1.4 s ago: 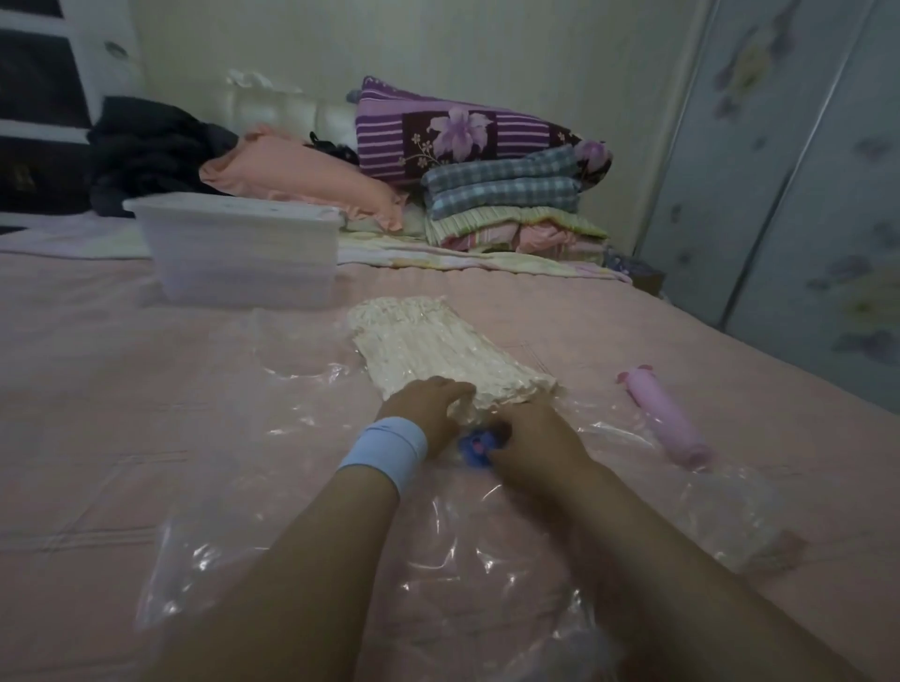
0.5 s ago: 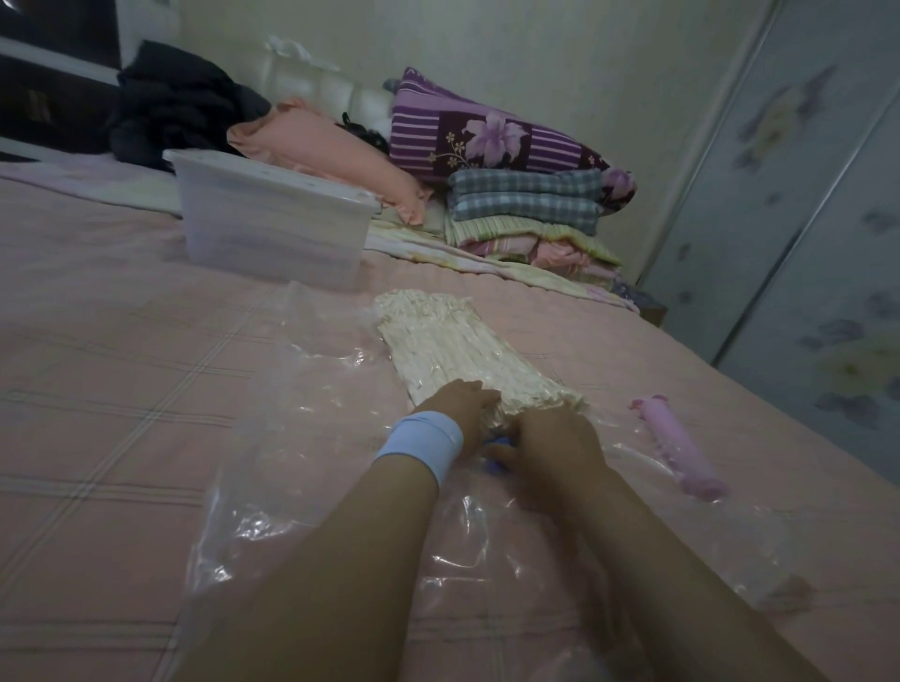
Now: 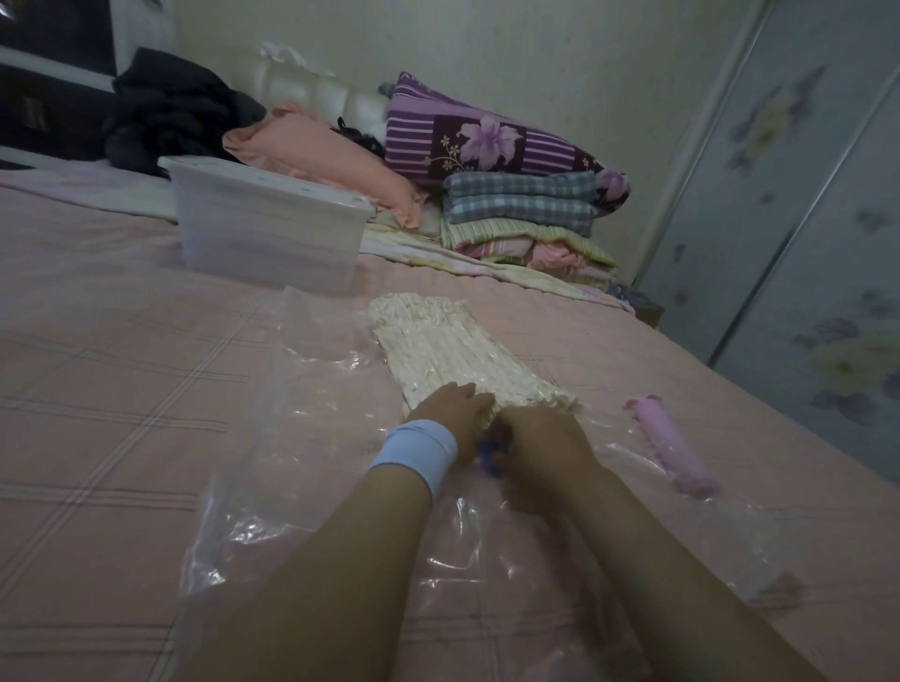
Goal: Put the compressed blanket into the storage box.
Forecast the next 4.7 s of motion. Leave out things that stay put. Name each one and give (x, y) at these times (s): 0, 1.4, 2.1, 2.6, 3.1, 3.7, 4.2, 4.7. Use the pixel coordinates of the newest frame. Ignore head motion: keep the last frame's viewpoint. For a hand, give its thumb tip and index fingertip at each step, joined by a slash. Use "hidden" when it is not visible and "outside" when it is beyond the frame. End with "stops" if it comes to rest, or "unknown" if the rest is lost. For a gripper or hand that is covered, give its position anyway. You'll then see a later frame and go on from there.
cream blanket in clear vacuum bag: (454, 357) (454, 357) (454, 359) (451, 361) (461, 377) (475, 383) (470, 371) (442, 366)
left hand: (479, 433)/(493, 386) (501, 449)/(489, 388) (497, 471)/(489, 388) (438, 468)/(445, 378) (498, 605)/(469, 518) (462, 562)/(453, 554) (459, 280)/(472, 276) (444, 408)/(441, 380)
right hand: (489, 449)/(505, 442) (484, 449)/(494, 441) (495, 453)/(492, 438) (485, 461)/(488, 407) (469, 548)/(475, 452) (569, 615)/(526, 499) (512, 464)/(505, 399) (477, 395)/(463, 363)

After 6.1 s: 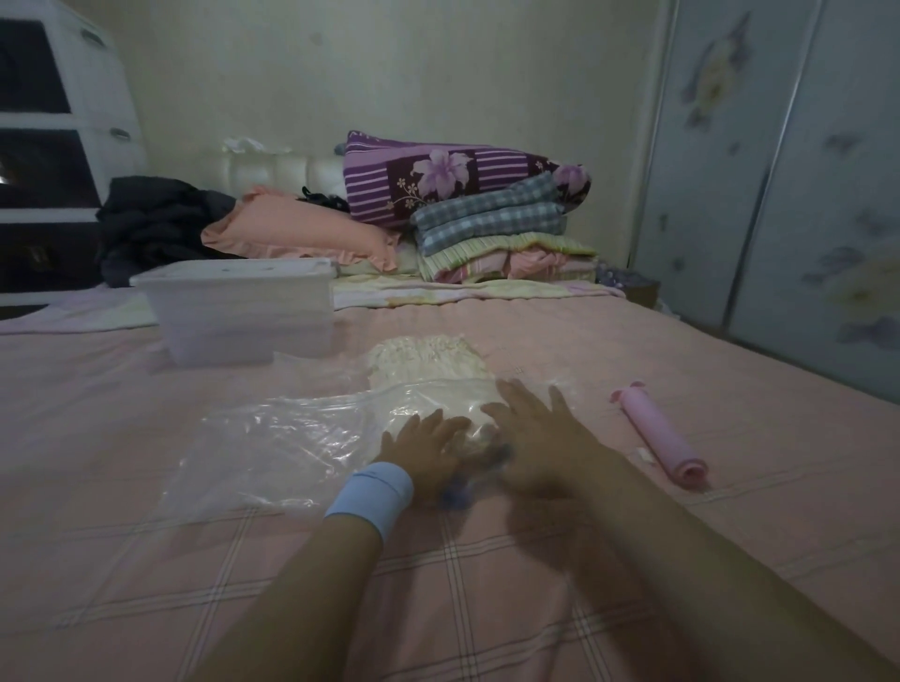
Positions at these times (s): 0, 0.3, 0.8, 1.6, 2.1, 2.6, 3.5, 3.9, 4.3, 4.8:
cream blanket in clear vacuum bag: (436, 401) (422, 410) (427, 413) (431, 403) (433, 382) (421, 353) (268, 402) (259, 424) (311, 458) (336, 478)
left hand: (471, 450)/(466, 420) (367, 494)/(348, 456) (239, 544)/(291, 492) (480, 493)/(467, 423) (462, 424)/(444, 390) (438, 425)/(417, 377) (184, 417)/(170, 441) (273, 473)/(249, 457) (248, 473)/(247, 457) (293, 487)/(283, 449)
right hand: (494, 459)/(481, 397) (447, 482)/(440, 417) (331, 518)/(314, 506) (507, 441)/(495, 393) (500, 394)/(503, 327) (400, 373)/(482, 332) (282, 499)/(283, 432) (279, 495)/(288, 454) (274, 503)/(259, 491) (313, 486)/(356, 470)

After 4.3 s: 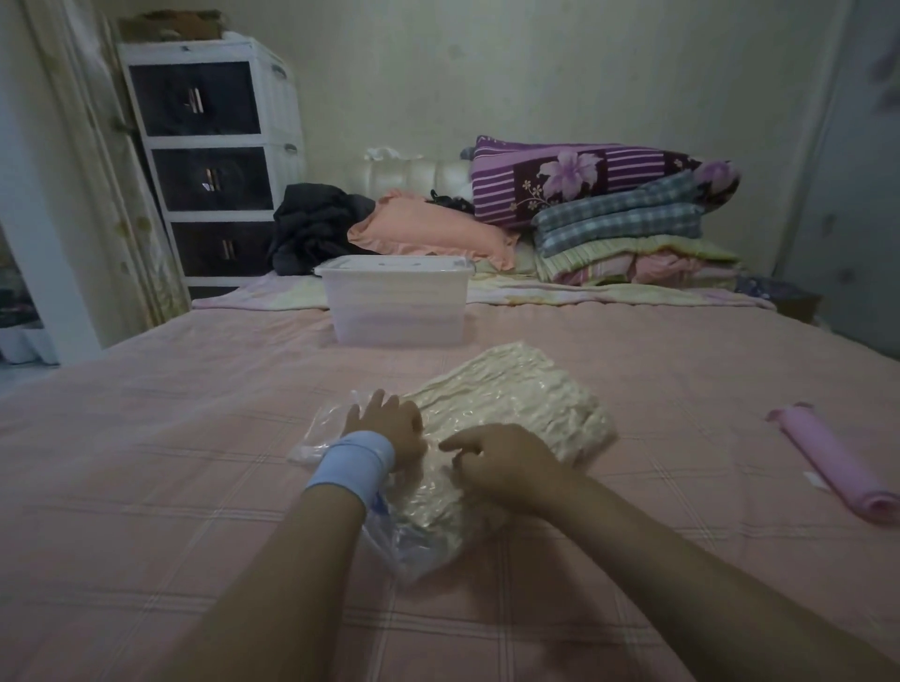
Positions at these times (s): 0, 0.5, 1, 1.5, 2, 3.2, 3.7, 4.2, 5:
cream blanket in clear vacuum bag: (478, 429) (496, 451) (507, 470) (516, 504) (522, 490) stops
clear plastic storage box: (398, 307) (398, 307) (398, 307) (398, 307) (398, 307) (505, 328) (531, 337) stops
white box lid with grey handle: (395, 264) (395, 264) (395, 264) (395, 264) (395, 264) (503, 276) (522, 290) stops
left hand: (424, 434)/(419, 421) (463, 451)/(448, 419) (495, 440)/(467, 403) (503, 430)/(483, 388) (436, 294)/(426, 271) (549, 299)/(535, 291) (584, 289)/(571, 277) (594, 314)/(578, 298) (486, 302)/(476, 299)
right hand: (457, 460)/(440, 449) (487, 451)/(514, 446) (526, 454)/(542, 415) (530, 416)/(559, 397) (465, 300)/(461, 277) (592, 317)/(558, 312) (614, 289)/(603, 290) (640, 311)/(635, 322) (511, 347)/(502, 296)

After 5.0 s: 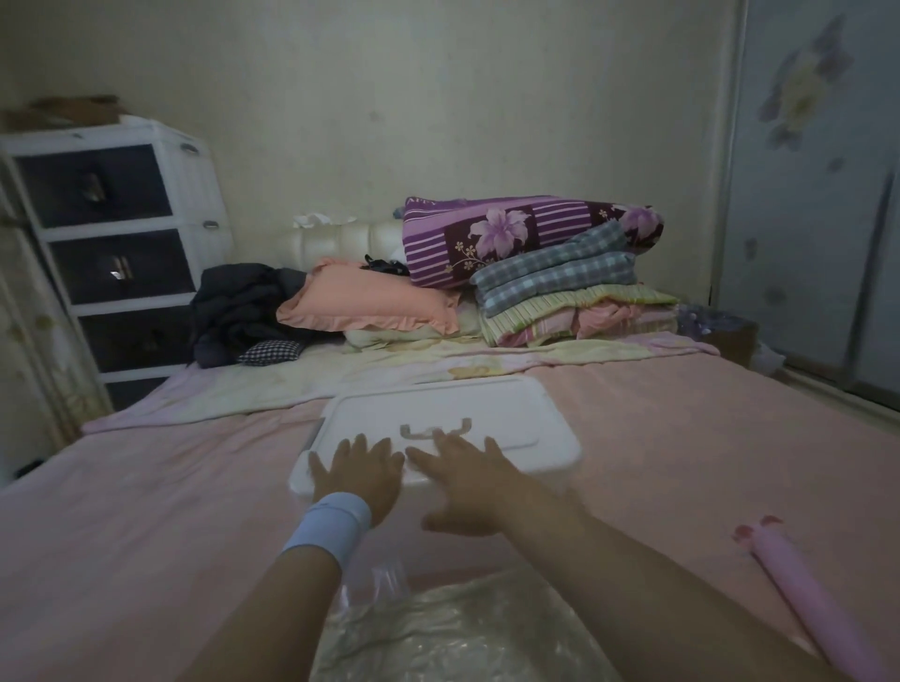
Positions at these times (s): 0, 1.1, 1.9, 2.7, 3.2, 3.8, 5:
cream blanket in clear vacuum bag: (457, 636) (457, 636) (457, 636) (457, 636) (457, 636) (457, 636) outside
white box lid with grey handle: (436, 432) (436, 432) (436, 432) (440, 412) (660, 395) (802, 543) (721, 497)
left hand: (394, 454)/(387, 441) (278, 464)/(293, 468) (339, 472)/(342, 452) (445, 434)/(444, 411) (643, 424)/(621, 376) (750, 565)/(716, 539) (374, 621)/(355, 552)
right hand: (425, 518)/(411, 444) (348, 505)/(340, 461) (405, 496)/(412, 444) (506, 442)/(480, 422) (723, 441)/(692, 410) (780, 604)/(767, 579) (426, 625)/(429, 617)

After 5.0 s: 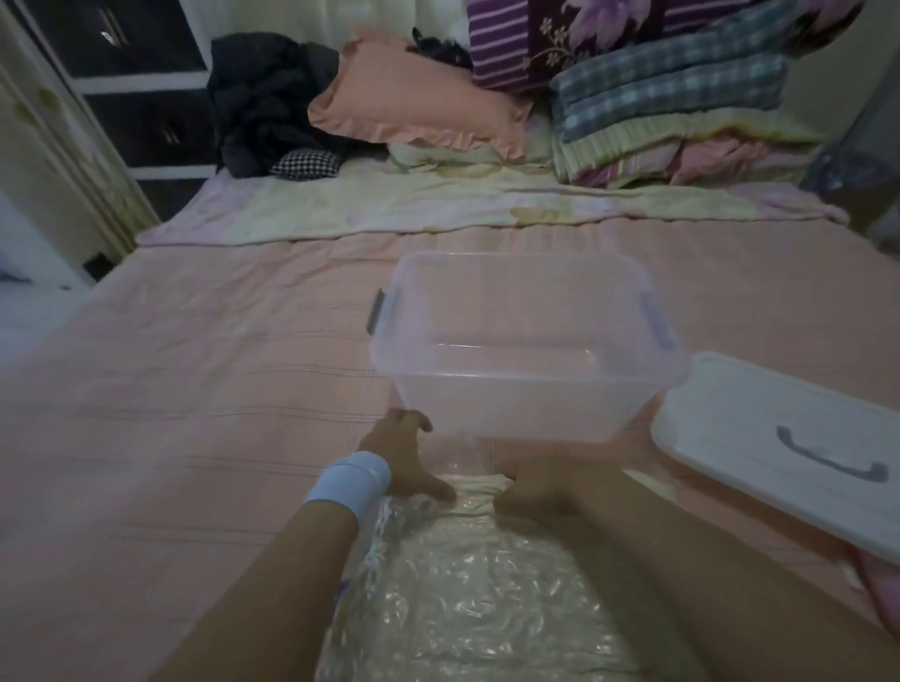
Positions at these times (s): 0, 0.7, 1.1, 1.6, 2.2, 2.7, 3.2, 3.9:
cream blanket in clear vacuum bag: (506, 591) (523, 636) (562, 405) (542, 368) (533, 399) (536, 385) (538, 365) (524, 197)
left hand: (453, 495)/(428, 424) (440, 555)/(458, 450) (489, 180)/(488, 120) (484, 181)/(484, 132) (490, 307)/(484, 282) (489, 378)/(492, 310) (488, 327)/(492, 305) (450, 97)/(476, 44)
right hand: (501, 507)/(497, 489) (553, 577)/(508, 495) (659, 153)/(604, 126) (573, 175)/(555, 124) (565, 305)/(559, 280) (602, 380)/(568, 299) (618, 333)/(578, 257) (659, 72)/(636, 32)

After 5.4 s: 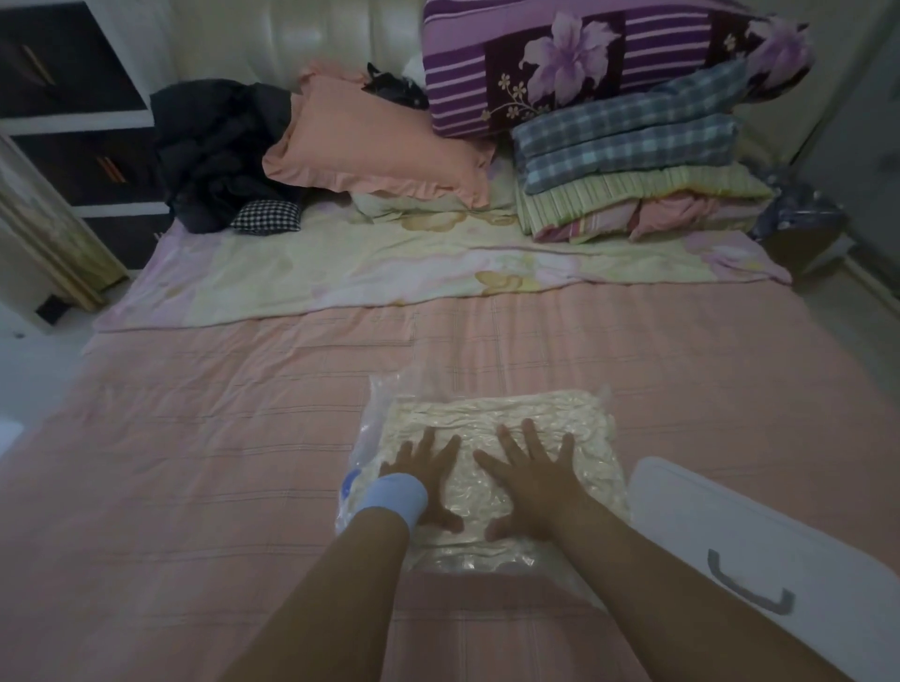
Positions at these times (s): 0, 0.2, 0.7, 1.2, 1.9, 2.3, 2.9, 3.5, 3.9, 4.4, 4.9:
cream blanket in clear vacuum bag: (489, 475) (485, 471) (495, 476) (474, 470) (479, 477) (476, 483) (489, 485) (481, 487) (468, 485) (474, 478) (481, 480)
left hand: (458, 526)/(457, 433) (460, 519)/(460, 432) (491, 515)/(482, 437) (542, 525)/(529, 427) (419, 515)/(440, 441) (408, 541)/(421, 444) (421, 532)/(430, 450) (517, 536)/(523, 440) (513, 534)/(519, 442) (419, 443)/(424, 413) (425, 479)/(432, 432)
right hand: (484, 532)/(477, 444) (483, 523)/(474, 443) (562, 527)/(556, 411) (538, 512)/(538, 417) (456, 487)/(467, 414) (422, 539)/(444, 440) (431, 532)/(448, 444) (552, 536)/(535, 433) (538, 507)/(531, 435) (495, 455)/(492, 431) (463, 543)/(449, 445)

